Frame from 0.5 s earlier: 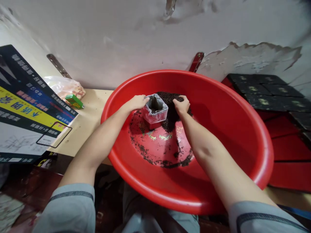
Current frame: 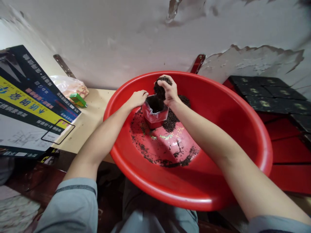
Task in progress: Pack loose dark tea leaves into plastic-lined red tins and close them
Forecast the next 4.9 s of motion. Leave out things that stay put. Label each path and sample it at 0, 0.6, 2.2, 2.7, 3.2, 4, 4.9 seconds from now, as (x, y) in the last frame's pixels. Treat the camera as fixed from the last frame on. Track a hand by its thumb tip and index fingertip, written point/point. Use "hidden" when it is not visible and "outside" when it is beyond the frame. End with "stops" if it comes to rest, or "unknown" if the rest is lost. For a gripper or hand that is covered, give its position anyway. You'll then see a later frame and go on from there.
right hand: (158, 81)/(161, 79) (148, 89)/(151, 91) unknown

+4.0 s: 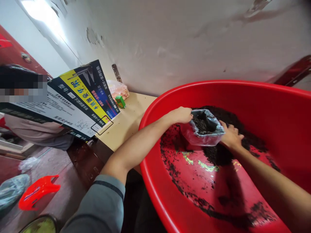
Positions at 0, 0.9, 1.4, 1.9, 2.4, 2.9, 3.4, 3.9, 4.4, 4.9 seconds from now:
plastic-lined red tea tin: (202, 129) (201, 127) (201, 128) (199, 131) (198, 135) (199, 140) (197, 143) (198, 142) (190, 144) (191, 143)
right hand: (212, 127)/(219, 121) (227, 88)/(229, 88) (197, 114)/(195, 105) (198, 127)/(186, 121) (203, 128)/(192, 130) (202, 135)/(194, 134) (198, 140)/(191, 138) (217, 129)/(209, 128) (204, 154)/(221, 135) (212, 131)/(211, 120)

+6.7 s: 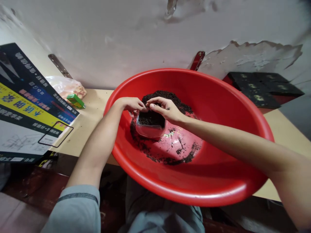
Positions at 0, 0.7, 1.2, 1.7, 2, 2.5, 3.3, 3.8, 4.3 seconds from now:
plastic-lined red tea tin: (151, 124) (151, 124) (168, 124) (165, 125) (166, 124) (164, 112) (171, 117) (173, 112) (177, 108)
left hand: (148, 112)/(145, 113) (166, 111)/(166, 104) (170, 134)/(172, 123) (172, 132)/(174, 110) (169, 130)/(173, 105) (163, 104)/(161, 105) (162, 105)/(157, 116) (162, 102)/(161, 112) (166, 96)/(171, 105)
right hand: (149, 107)/(146, 106) (176, 105)/(168, 105) (194, 106)/(185, 102) (187, 105)/(181, 99) unknown

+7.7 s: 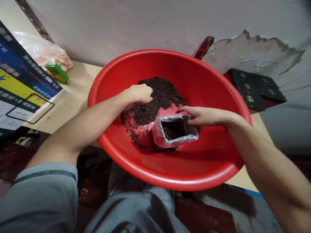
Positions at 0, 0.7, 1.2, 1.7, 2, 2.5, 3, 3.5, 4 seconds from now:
plastic-lined red tea tin: (174, 131) (146, 128) stops
left hand: (150, 101)/(150, 98) (137, 94)/(137, 92) (135, 94)/(134, 94) (139, 99)/(137, 96) (138, 98)/(137, 95) (137, 97)/(136, 94) (139, 99)/(137, 95) (137, 98)/(136, 96) (136, 97)/(136, 94)
right hand: (185, 126)/(175, 116) (155, 110)/(153, 101) (152, 106)/(149, 105) (144, 118)/(139, 117) (148, 102)/(145, 102) (149, 110)/(145, 108) (153, 101)/(149, 99) (153, 112)/(146, 112) (144, 121)/(135, 119)

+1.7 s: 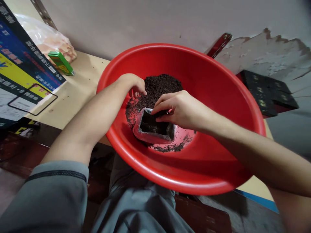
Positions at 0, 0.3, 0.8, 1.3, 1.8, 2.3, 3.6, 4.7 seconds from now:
right hand: (155, 117)/(150, 116) (159, 101)/(155, 100) (155, 109)/(150, 106) (163, 99)/(158, 97) (164, 111)/(156, 111) (149, 119)/(140, 117) (136, 105)/(132, 99) (161, 104)/(160, 92)

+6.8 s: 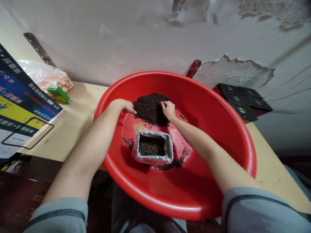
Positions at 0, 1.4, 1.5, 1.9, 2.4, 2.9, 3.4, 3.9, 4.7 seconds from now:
right hand: (161, 99)/(159, 103) (147, 133)/(143, 134) (146, 140)/(143, 140) (141, 156)/(145, 150) (155, 111)/(156, 102) (148, 110)/(150, 104) (150, 111)/(152, 107) (154, 104)/(155, 102) (147, 140)/(142, 139)

